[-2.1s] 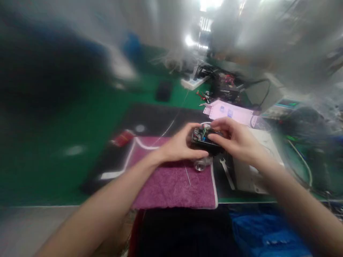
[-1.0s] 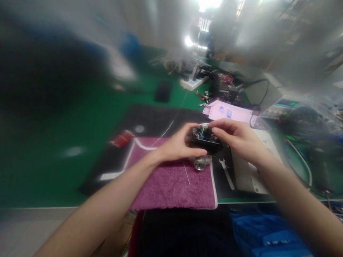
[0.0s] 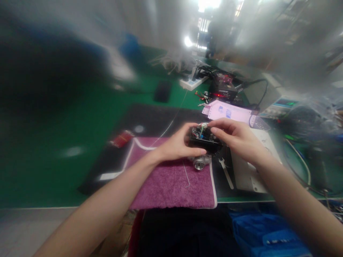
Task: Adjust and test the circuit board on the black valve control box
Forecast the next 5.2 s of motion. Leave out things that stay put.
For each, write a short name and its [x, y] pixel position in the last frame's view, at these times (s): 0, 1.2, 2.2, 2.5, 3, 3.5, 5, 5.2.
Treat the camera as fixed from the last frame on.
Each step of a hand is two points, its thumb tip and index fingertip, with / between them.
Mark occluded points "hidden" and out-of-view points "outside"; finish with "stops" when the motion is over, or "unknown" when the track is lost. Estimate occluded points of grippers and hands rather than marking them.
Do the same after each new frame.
left hand: [206, 153]/[202, 127] [206, 155]/[203, 128] [206, 157]/[203, 128] [206, 156]/[203, 128] [205, 155]/[202, 127] [204, 161]/[202, 127] stops
right hand: [212, 130]/[208, 127] [211, 133]/[206, 128] [206, 134]/[209, 128] [208, 133]/[208, 128] [209, 135]/[207, 128] [207, 141]/[205, 132] [266, 144]/[265, 140] [266, 143]/[265, 140]

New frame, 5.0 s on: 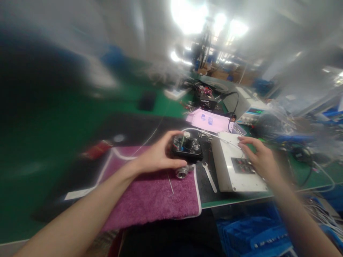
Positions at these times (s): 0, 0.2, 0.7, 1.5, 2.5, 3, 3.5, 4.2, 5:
left hand: [186, 164]/[185, 135] [186, 165]/[185, 135] [186, 165]/[185, 135] [186, 165]/[185, 135] [183, 175]/[185, 141] stops

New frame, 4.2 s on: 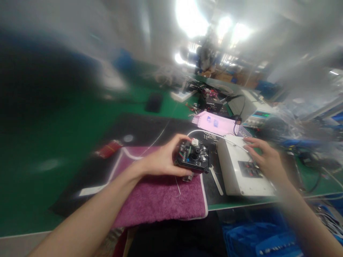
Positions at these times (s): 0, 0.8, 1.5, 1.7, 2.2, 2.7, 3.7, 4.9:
black valve control box with circuit board and metal valve: [193, 158] [192, 157] [193, 157] [193, 157] [193, 158] [193, 157] [192, 158] [191, 148]
left hand: [191, 177]/[193, 142] [191, 177]/[193, 142] [191, 177]/[193, 142] [191, 177]/[193, 142] [191, 177]/[192, 142] [191, 177]/[192, 142] [191, 177]/[192, 142] [192, 155]/[187, 138]

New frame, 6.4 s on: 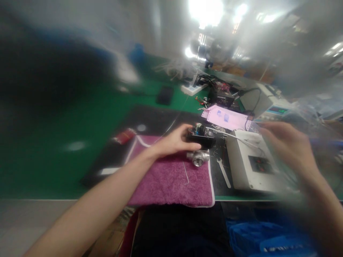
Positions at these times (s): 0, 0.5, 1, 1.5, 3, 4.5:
right hand: [261, 132]/[261, 126] [203, 135]/[203, 128] [202, 134]/[206, 119] [200, 133]/[205, 123] [211, 150]/[206, 132] [209, 149]/[203, 133]

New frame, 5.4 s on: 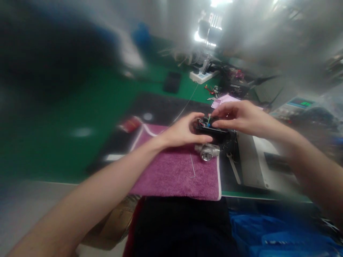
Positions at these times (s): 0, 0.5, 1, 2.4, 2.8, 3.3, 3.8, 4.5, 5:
right hand: [213, 126]/[212, 119] [211, 125]/[214, 111] [212, 124]/[215, 112] [217, 125]/[222, 118] [217, 123]/[222, 116] [216, 123]/[214, 119] [215, 123]/[214, 119] [214, 121]/[214, 120] [214, 126]/[213, 122]

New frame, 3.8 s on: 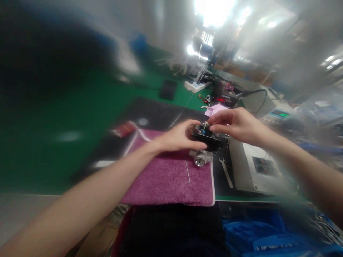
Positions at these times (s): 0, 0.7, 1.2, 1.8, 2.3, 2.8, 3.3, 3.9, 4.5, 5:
black valve control box with circuit board and metal valve: [206, 139] [206, 139] [206, 140] [206, 140] [205, 140] [206, 139] [208, 140] [204, 141] [204, 141] [207, 146]
left hand: [205, 147]/[205, 125] [205, 148]/[205, 125] [204, 148]/[204, 126] [205, 148]/[205, 126] [205, 149]/[205, 126] [203, 148]/[204, 123] [202, 151]/[203, 125] [200, 151]/[202, 125] [198, 151]/[200, 124] [204, 163]/[207, 129]
right hand: [210, 129]/[208, 126] [208, 128]/[209, 127] [209, 132]/[207, 129] [210, 134]/[209, 125] [211, 135]/[212, 122] [233, 141]/[234, 129] [205, 158]/[225, 133] [261, 144]/[260, 143] [263, 143]/[260, 144] [263, 147]/[260, 145]

